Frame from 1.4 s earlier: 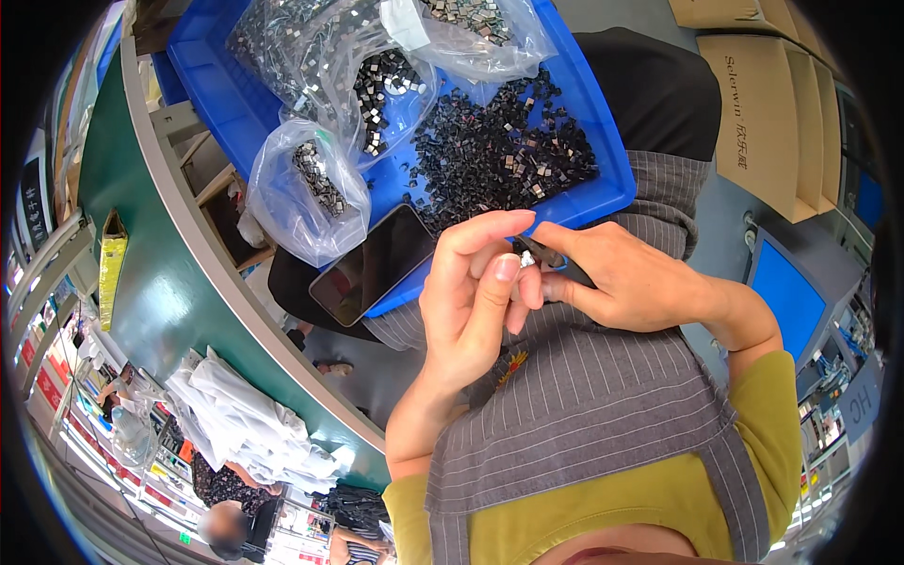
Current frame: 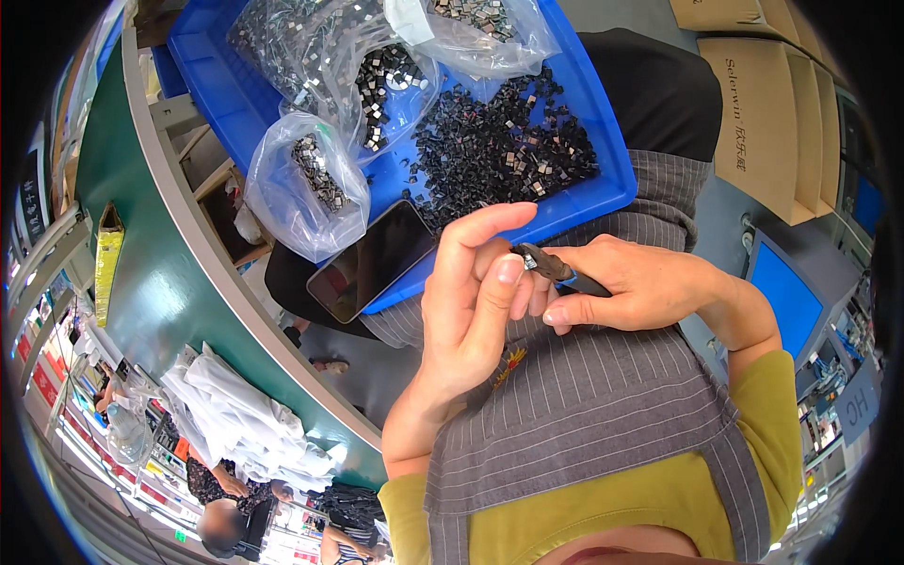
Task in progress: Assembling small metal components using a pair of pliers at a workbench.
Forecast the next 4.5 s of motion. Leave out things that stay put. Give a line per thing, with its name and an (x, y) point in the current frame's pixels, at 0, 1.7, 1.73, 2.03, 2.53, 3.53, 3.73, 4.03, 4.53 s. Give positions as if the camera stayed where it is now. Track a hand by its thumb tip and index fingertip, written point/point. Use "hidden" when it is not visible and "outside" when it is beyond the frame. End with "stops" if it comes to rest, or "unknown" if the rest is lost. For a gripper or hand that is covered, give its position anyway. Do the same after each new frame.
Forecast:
black and blue cutting pliers: (562, 273) (550, 257) (557, 239) (564, 254) (578, 244) (572, 118) (549, 131) (540, 140) (565, 140)
left hand: (516, 250)/(518, 198) (527, 265)/(512, 251) (526, 269)/(512, 255) (539, 263)/(529, 246) (532, 255)/(532, 253) (350, 185)/(334, 167) (408, 108)/(394, 93) (408, 78)/(389, 76) (405, 89)/(391, 81)
right hand: (553, 318)/(533, 293) (543, 286)/(539, 264) (543, 282)/(540, 264) (549, 284)/(538, 253) (561, 282)/(545, 263) (536, 129)/(540, 117) (522, 159)/(528, 121) (538, 161)/(533, 123) (545, 149)/(542, 134)

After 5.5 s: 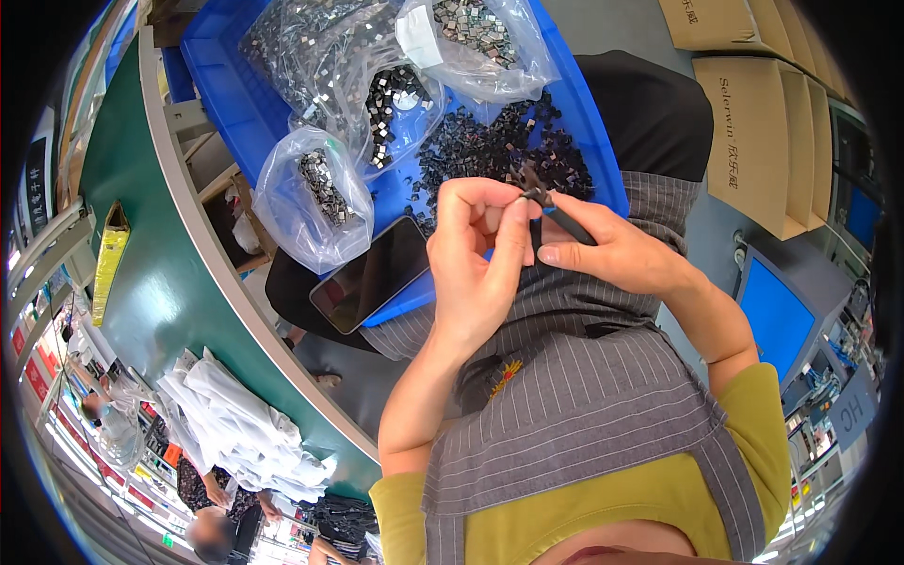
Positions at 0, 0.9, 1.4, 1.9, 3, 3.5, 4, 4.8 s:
black and blue cutting pliers: (547, 205) (558, 247) (555, 246) (559, 256) (563, 273) (562, 281) (561, 275) (566, 286)
small square metal component: (531, 195) (530, 241) (527, 241) (529, 243) (517, 261) (516, 263) (521, 260) (527, 270)
left hand: (523, 204)/(511, 190) (520, 248)/(513, 205) (514, 250)/(511, 206) (521, 254)/(541, 217) (499, 259)/(494, 240) (501, 259)/(493, 246) (507, 262)/(498, 246) (525, 274)/(519, 266)
right hand: (543, 250)/(521, 218) (560, 270)/(536, 217) (552, 274)/(538, 223) (550, 271)/(548, 248) (559, 296)/(552, 266) (556, 304)/(547, 274) (559, 303)/(548, 269) (562, 318)/(559, 292)

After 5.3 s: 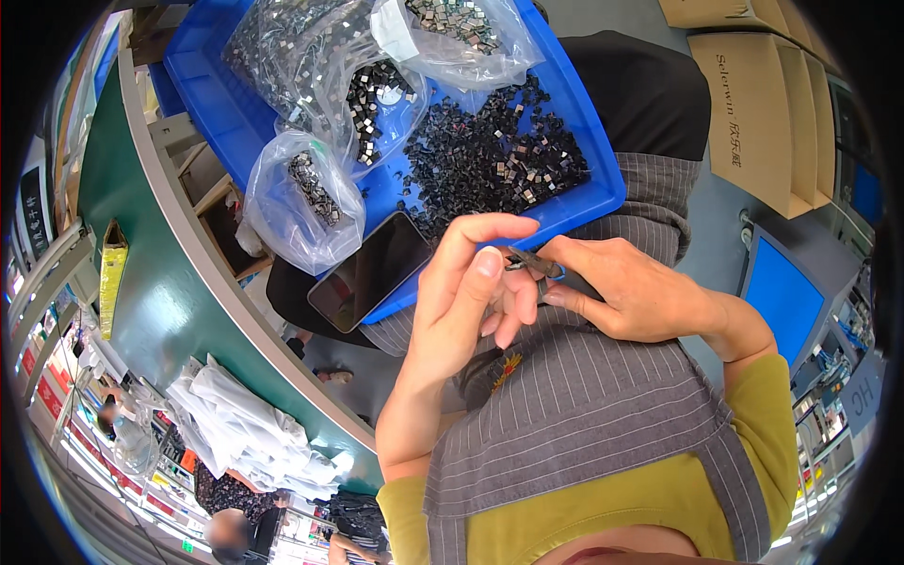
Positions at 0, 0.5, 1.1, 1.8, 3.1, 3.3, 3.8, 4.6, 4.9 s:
black and blue cutting pliers: (551, 270) (561, 273) (559, 279) (560, 269) (554, 257) (559, 264) (597, 241) (654, 437) (664, 397)
small square metal component: (506, 258) (527, 268) (508, 263) (516, 255) (521, 262) (516, 257) (523, 267) (512, 265) (507, 261)
left hand: (500, 252)/(521, 225) (512, 266)/(519, 211) (502, 261)/(493, 200) (504, 250)/(508, 216) (504, 266)/(504, 253) (509, 263)/(503, 255) (537, 278)/(512, 265) (526, 273)/(500, 266) (518, 272)/(493, 267)
right hand: (550, 296)/(541, 263) (554, 313)/(547, 276) (551, 313)/(540, 282) (552, 302)/(547, 271) (551, 285)/(539, 262) (555, 306)/(530, 269) (581, 285)/(568, 279) (682, 502)/(627, 529) (660, 454)/(617, 485)

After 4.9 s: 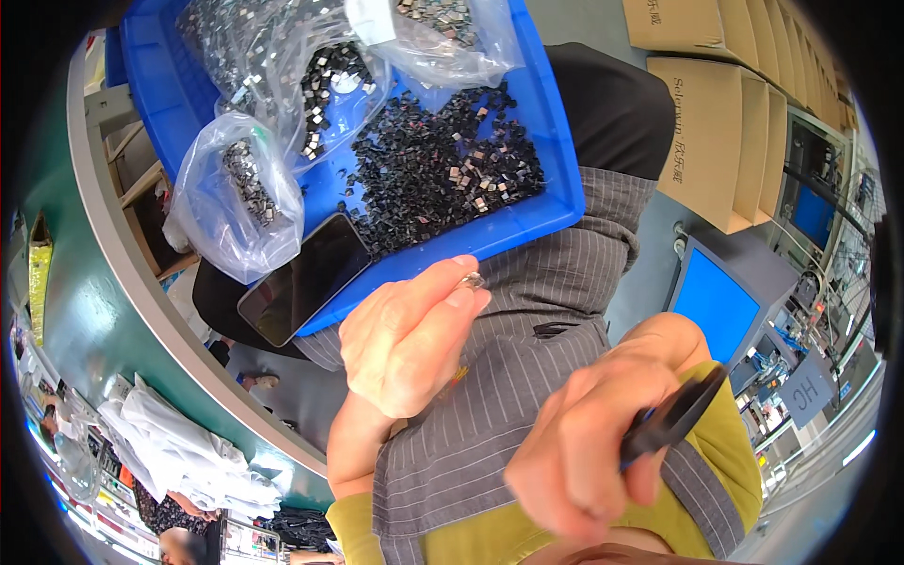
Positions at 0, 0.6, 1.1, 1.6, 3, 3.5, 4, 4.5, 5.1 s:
black and blue cutting pliers: (661, 427) (642, 212) (578, 157) (471, 159) (491, 150) (481, 140) (450, 136) (327, 189) (323, 208)
small square metal component: (473, 281) (453, 253) (435, 226) (292, 274) hidden hidden hidden hidden hidden
left hand: (480, 291)/(463, 289) (463, 269)/(442, 252) (443, 247)/(419, 227) (311, 277)/(270, 272) (351, 161)/(335, 133) (339, 156)/(326, 142) (359, 151)/(345, 151) (412, 265)/(405, 237) (415, 267)/(409, 247)
right hand: (664, 479)/(620, 510) (640, 272)/(603, 278) (571, 197)/(539, 203) (441, 195)/(439, 193) (455, 183)/(448, 175) (450, 174)/(445, 168) (420, 174)/(415, 166) (321, 225)/(305, 183) (333, 225)/(297, 189)

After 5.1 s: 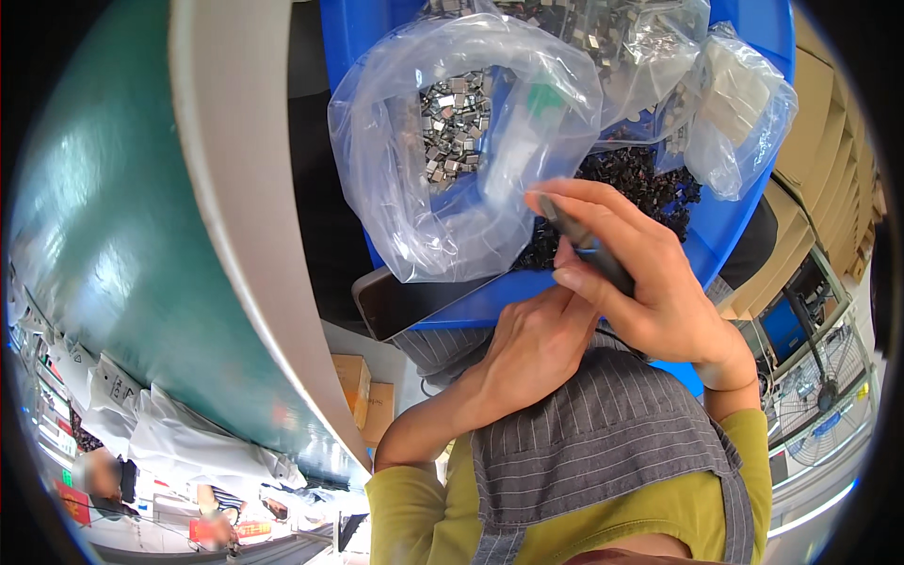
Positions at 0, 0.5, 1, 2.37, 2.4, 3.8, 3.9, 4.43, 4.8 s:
black and blue cutting pliers: (586, 244) (653, 229) (691, 224) (739, 108) (722, 108) (685, 255) (739, 246) (579, 35) hidden
small square metal component: hidden hidden hidden (402, 284) (397, 287) hidden hidden (452, 192) hidden
clear plastic bag of silver metal parts: (459, 144) (459, 144) (459, 144) (468, 162) (459, 166) (450, 139) (450, 139) (474, 121) (721, 372)
left hand: (583, 311)/(592, 293) (593, 308)/(598, 286) (452, 310)/(433, 283) (392, 291)/(382, 264) (391, 291)/(380, 268) (597, 328)/(606, 318) (550, 356)/(559, 353) (444, 200)/(446, 185) (594, 485)/(566, 468)
right hand: (582, 266)/(552, 194) (611, 266)/(589, 199) (645, 255)/(627, 180) (656, 155)/(621, 50) (643, 154)/(610, 52) (644, 271)/(639, 250) (673, 234)/(666, 208) (575, 54)/(564, 28) (863, 340)/(845, 263)

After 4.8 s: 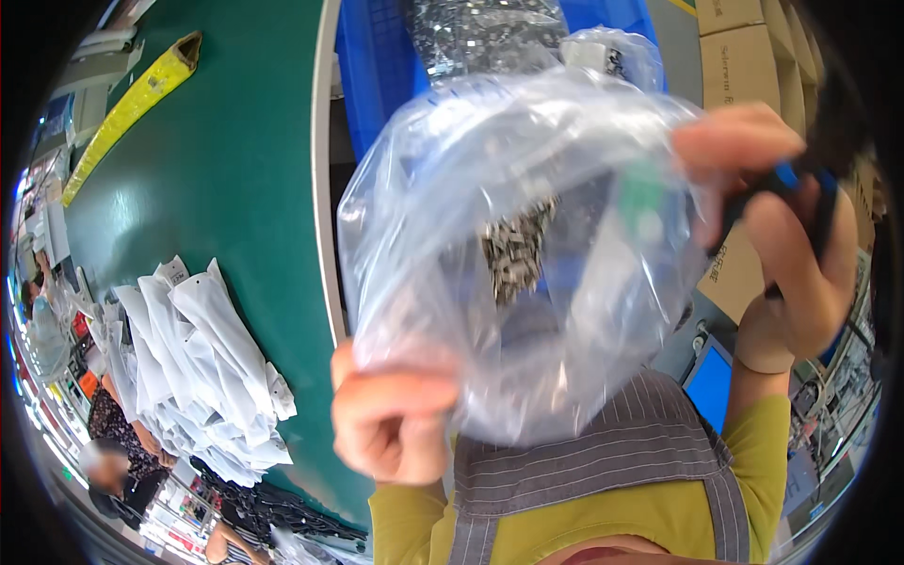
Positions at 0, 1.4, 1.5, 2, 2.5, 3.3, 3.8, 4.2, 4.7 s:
black and blue cutting pliers: (808, 167) (829, 390) (829, 385) (827, 378) (813, 341) (792, 251) (518, 35) (470, 49) (614, 191)
small square metal component: hidden hidden hidden hidden hidden hidden hidden (376, 168) (378, 202)
clear plastic bag of silver metal parts: (520, 251) (603, 373) (606, 366) (593, 358) (572, 323) (546, 250) (418, 132) (399, 121) (406, 137)
left hand: (452, 389)/(435, 377) (478, 561)/(480, 543) outside/(477, 545) (473, 499)/(450, 512) (471, 467)/(445, 481) (469, 399)/(444, 401) (409, 198)/(409, 184) (372, 172)/(370, 163) (378, 208)/(376, 198)
right hand: (772, 196)/(709, 139) (799, 432)/(762, 363) (798, 430)/(757, 357) (805, 423)/(765, 353) (797, 383)/(753, 318) (773, 287)/(707, 219) (494, 58)/(482, 66) (455, 57)/(475, 78) (600, 211)/(585, 200)

